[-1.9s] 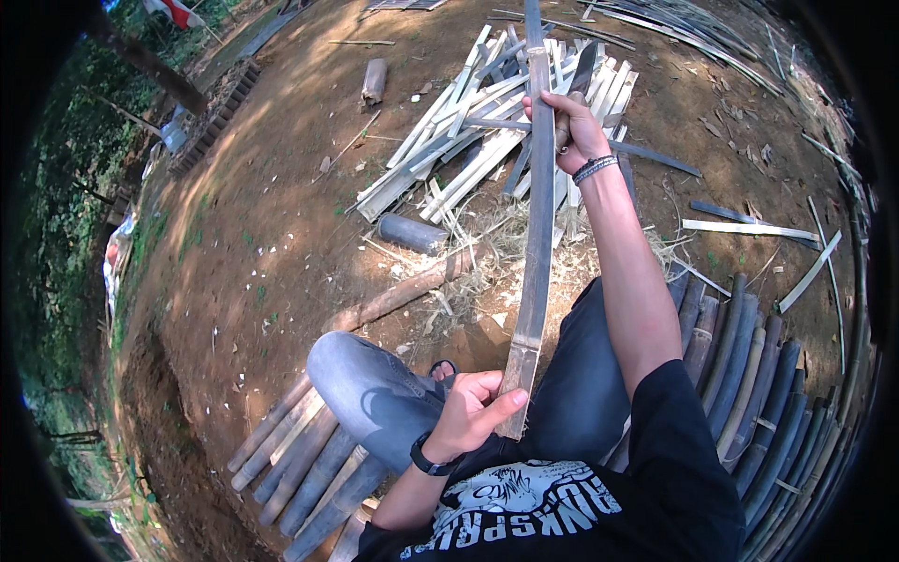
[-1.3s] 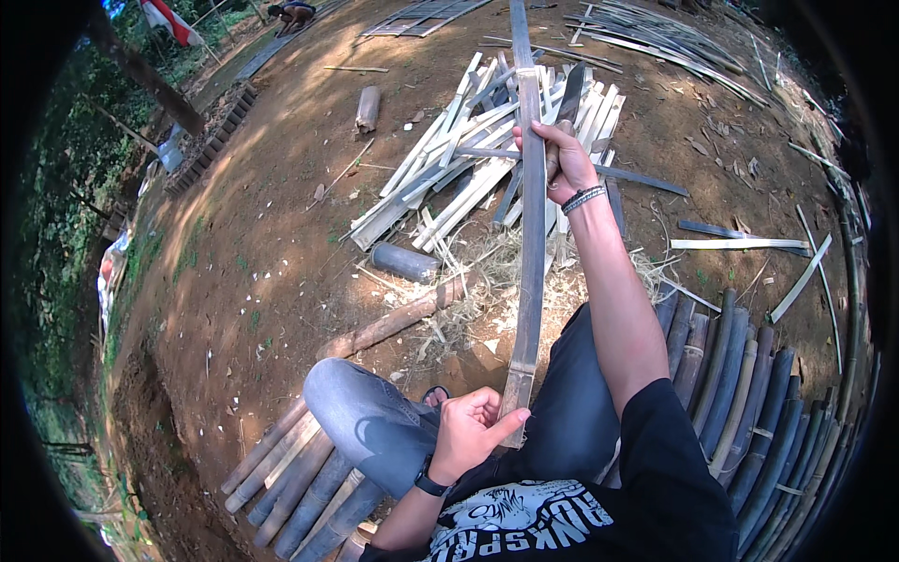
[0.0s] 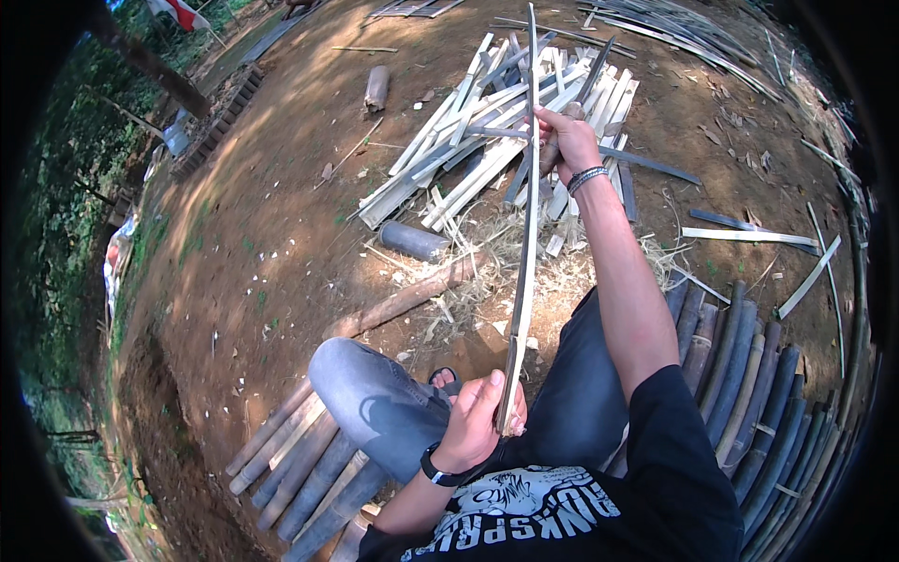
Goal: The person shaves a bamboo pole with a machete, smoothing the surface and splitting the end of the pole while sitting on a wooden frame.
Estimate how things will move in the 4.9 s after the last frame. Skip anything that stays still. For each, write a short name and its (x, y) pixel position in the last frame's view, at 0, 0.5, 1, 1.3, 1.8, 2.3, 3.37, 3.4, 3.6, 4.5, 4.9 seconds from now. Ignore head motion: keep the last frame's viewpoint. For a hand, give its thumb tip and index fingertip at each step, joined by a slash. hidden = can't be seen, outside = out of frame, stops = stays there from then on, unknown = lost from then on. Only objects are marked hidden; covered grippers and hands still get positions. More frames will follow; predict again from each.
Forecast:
long split bamboo strip: (532, 218) (543, 224) (538, 225) (536, 222) (528, 217) (524, 193) (499, 195) (499, 194) (496, 188) (319, 283) (247, 331)
machete with wooden handle: (587, 84) (596, 76) (613, 75) (611, 74) (582, 96) (584, 83) (558, 111) (559, 110) (539, 117) (503, 195) (507, 237)
left hand: (493, 369)/(508, 411) (517, 384)/(535, 382) (534, 409)/(546, 383) (531, 409)/(547, 387) (536, 408)/(550, 385) (528, 401)/(534, 383) (449, 397)/(462, 416) (445, 398)/(459, 416) (433, 389)/(472, 398) (219, 309)/(237, 320) (172, 329)/(192, 348)
right hand: (537, 109)/(535, 117) (537, 107)/(552, 125) (542, 112)/(551, 126) (542, 105)/(549, 116) (538, 111)/(536, 118) (533, 116)/(537, 124) (511, 132)/(505, 136) (510, 132)/(505, 136) (507, 131)/(510, 134) (466, 223)/(466, 232) (508, 292)/(521, 307)

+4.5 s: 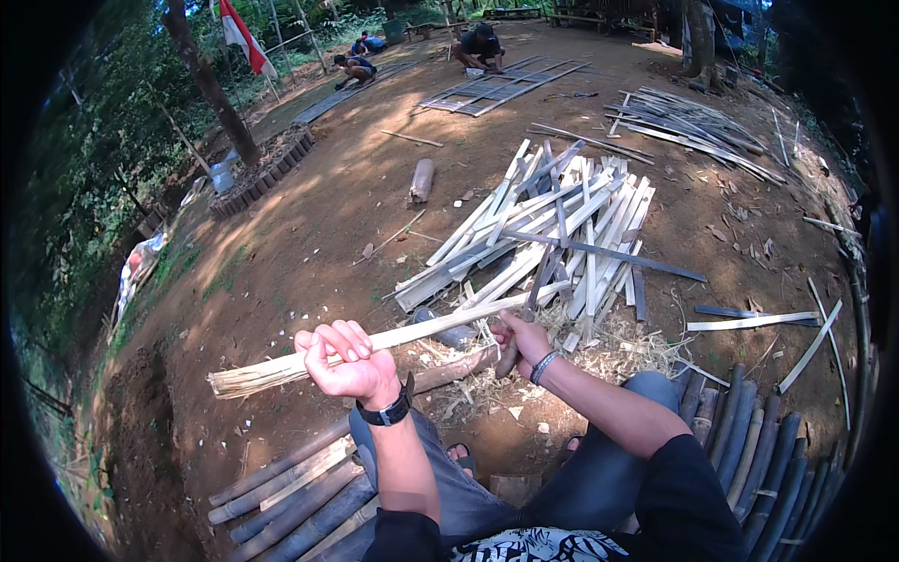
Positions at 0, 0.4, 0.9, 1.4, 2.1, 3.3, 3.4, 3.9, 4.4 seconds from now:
long split bamboo strip: (400, 336) (327, 362) (309, 332) (299, 311) (293, 292) (330, 257) (342, 250) (401, 226) (387, 279)
machete with wooden handle: (535, 292) (535, 327) (489, 352) (527, 333) (439, 321) (496, 248) (502, 261) (529, 318) (570, 299)
left hand: (307, 337)/(322, 351) (255, 342)/(268, 363) (227, 280)/(239, 308) (217, 240)/(235, 279) (184, 252)/(239, 257) (218, 192)/(271, 213) (234, 181)/(287, 205) (317, 153)/(359, 177) (283, 218)/(331, 238)
right hand: (503, 313)/(501, 321) (532, 373)/(541, 387) (497, 408)/(521, 423) (520, 396)/(534, 412) (472, 381)/(465, 417) (514, 351)/(489, 389) (502, 354)/(484, 392) (553, 375)/(529, 404) (571, 379)/(561, 394)

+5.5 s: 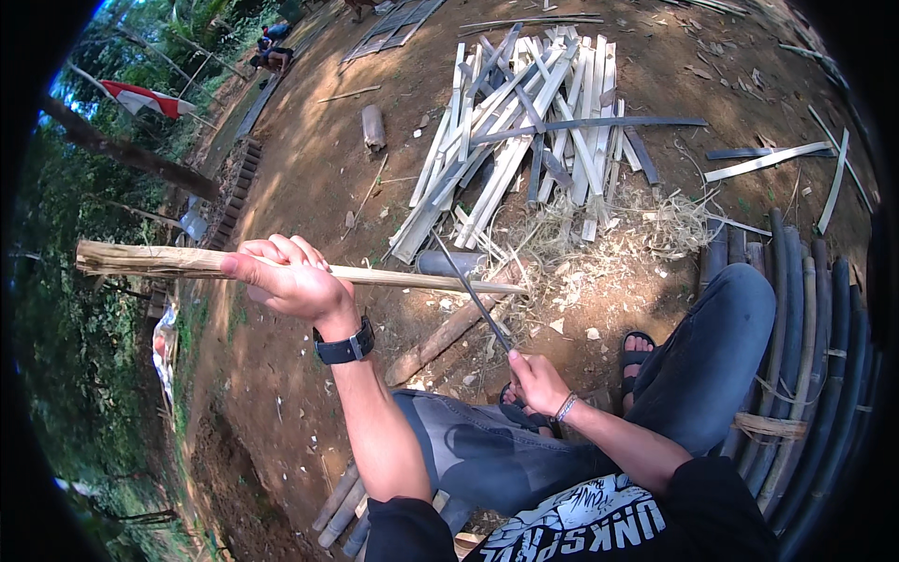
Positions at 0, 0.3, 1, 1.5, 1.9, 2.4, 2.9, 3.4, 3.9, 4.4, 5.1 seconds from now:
long split bamboo strip: (334, 274) (327, 273) (332, 283) (332, 281) (317, 267) (333, 268) (325, 241) (332, 242) (336, 240) (342, 227) (325, 228)
machete with wooden handle: (478, 302) (471, 275) (482, 292) (481, 198) (499, 204) (490, 297) (477, 241) (472, 212) (520, 170) (531, 191) (499, 225)
left hand: (220, 271)/(274, 265) (228, 263)/(283, 264) (228, 286)/(284, 279) (230, 273)/(287, 273) (239, 254)/(297, 256) (238, 247)/(292, 254) (246, 225)/(303, 236) (241, 221)/(297, 236) (238, 216)/(291, 230) (244, 195)/(302, 218) (242, 200)/(302, 214)
right hand: (515, 345)/(521, 384) (516, 342)/(518, 378) (516, 337)/(520, 375) (536, 333)/(525, 373) (526, 324)/(526, 366) (520, 327)/(534, 367) (535, 309)/(533, 351) (548, 323)/(531, 352) (556, 320)/(536, 347) (551, 315)/(535, 337) (551, 305)/(550, 342)

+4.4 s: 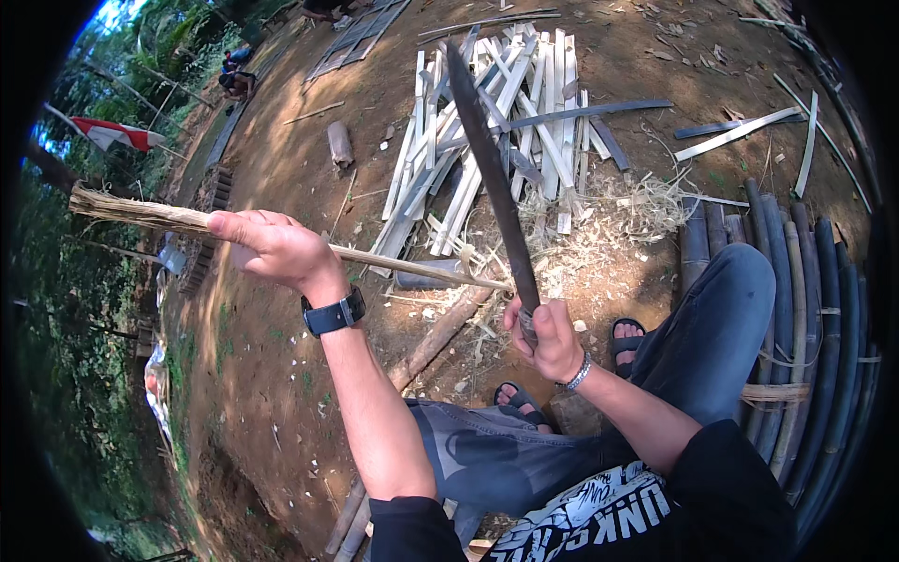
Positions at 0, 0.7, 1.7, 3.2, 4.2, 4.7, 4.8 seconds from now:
long split bamboo strip: (309, 246) (293, 249) (280, 235) (291, 233) (233, 407) (263, 412) (266, 408)
machete with wooden handle: (499, 190) (470, 228) (518, 111) (530, 214) (519, 191) (511, 217) (509, 217)
left hand: (210, 223)/(269, 240) (208, 228)/(270, 237) (216, 215)/(278, 220) (216, 205)/(275, 220) (127, 455)/(165, 425) (168, 460)/(204, 430) (169, 459)/(204, 427)
right hand: (533, 312)/(519, 336) (532, 302)/(535, 340) (573, 252)/(551, 300) (531, 323)/(546, 330) (550, 277)/(569, 281) (540, 283)/(561, 288) (536, 286)/(556, 289)

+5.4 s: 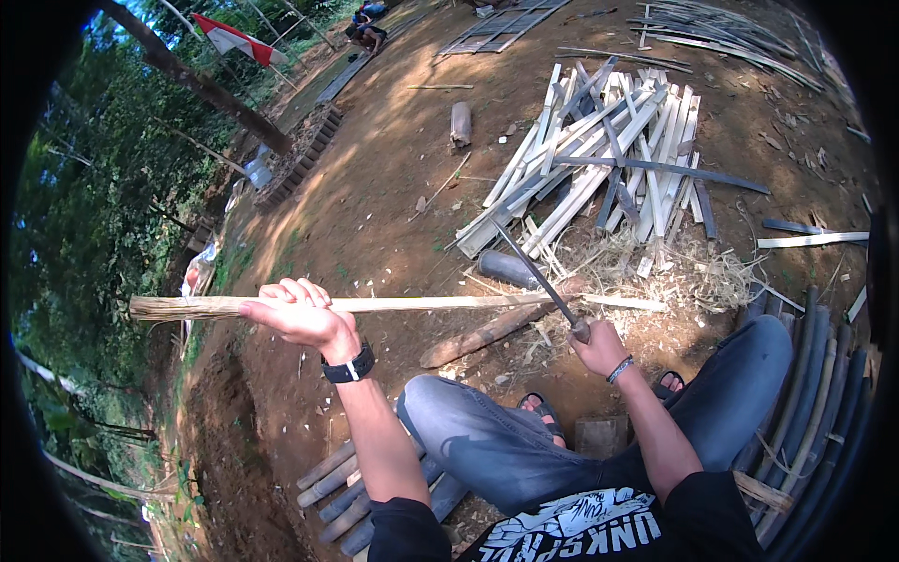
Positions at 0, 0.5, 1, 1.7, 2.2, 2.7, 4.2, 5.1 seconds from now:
long split bamboo strip: (358, 305) (371, 193) (366, 204) (367, 270) (378, 211) (441, 152) (511, 218) (484, 232)
machete with wooden handle: (541, 281) (517, 277) (530, 289) (531, 225) (667, 175) (663, 181) (605, 300) (666, 220)
left hand: (240, 305)/(286, 298) (301, 152)/(359, 178) (288, 183)/(347, 191) (256, 265)/(316, 256) (323, 199)/(385, 207) (396, 120)/(447, 157) (426, 160)/(466, 191) (364, 172)/(412, 190)
right hand: (573, 338)/(586, 338) (546, 327)/(543, 362) (558, 332)/(554, 367) (579, 329)/(558, 367) (668, 305)/(628, 344) (673, 317)/(633, 351) (616, 334)/(593, 368) (625, 327)/(625, 351)

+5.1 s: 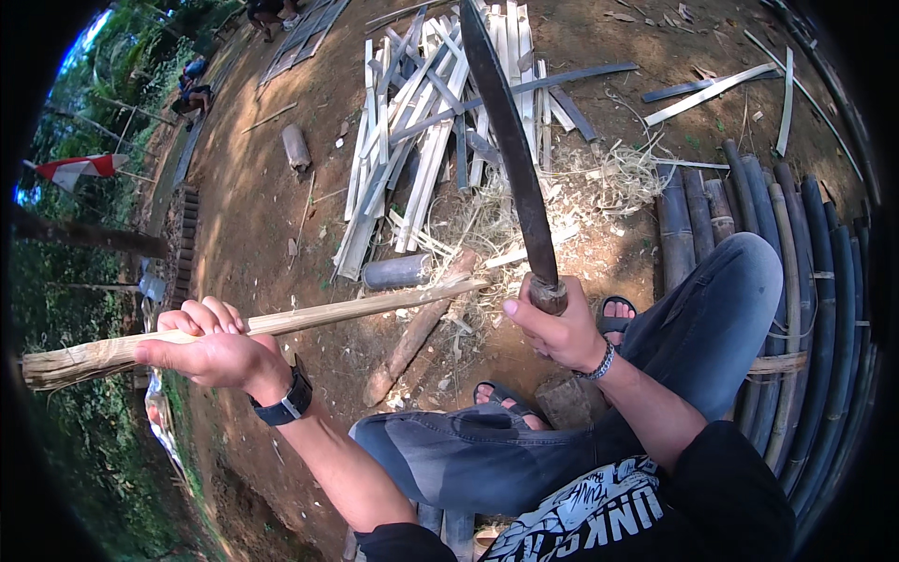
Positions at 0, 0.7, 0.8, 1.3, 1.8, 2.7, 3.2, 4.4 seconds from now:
long split bamboo strip: (281, 323) (297, 383) (295, 403) (252, 404) (233, 395) (239, 309) (243, 298) (286, 340)
machete with wooden handle: (517, 162) (424, 293) (432, 297) (415, 307) (382, 319) (448, 275) (533, 171) (438, 272)
left hand: (132, 354)/(187, 329) (217, 398)/(250, 401) (213, 422)/(245, 431) (183, 430)/(221, 423) (182, 432)/(223, 392) (211, 319)/(274, 302) (213, 309)/(280, 295) (200, 376)/(250, 349)
right hand: (520, 312)/(536, 334) (482, 347)/(498, 336) (491, 353)/(506, 343) (464, 350)/(482, 384) (429, 361)/(445, 405) (506, 323)/(508, 369) (570, 299)/(539, 354) (485, 370)/(505, 374)

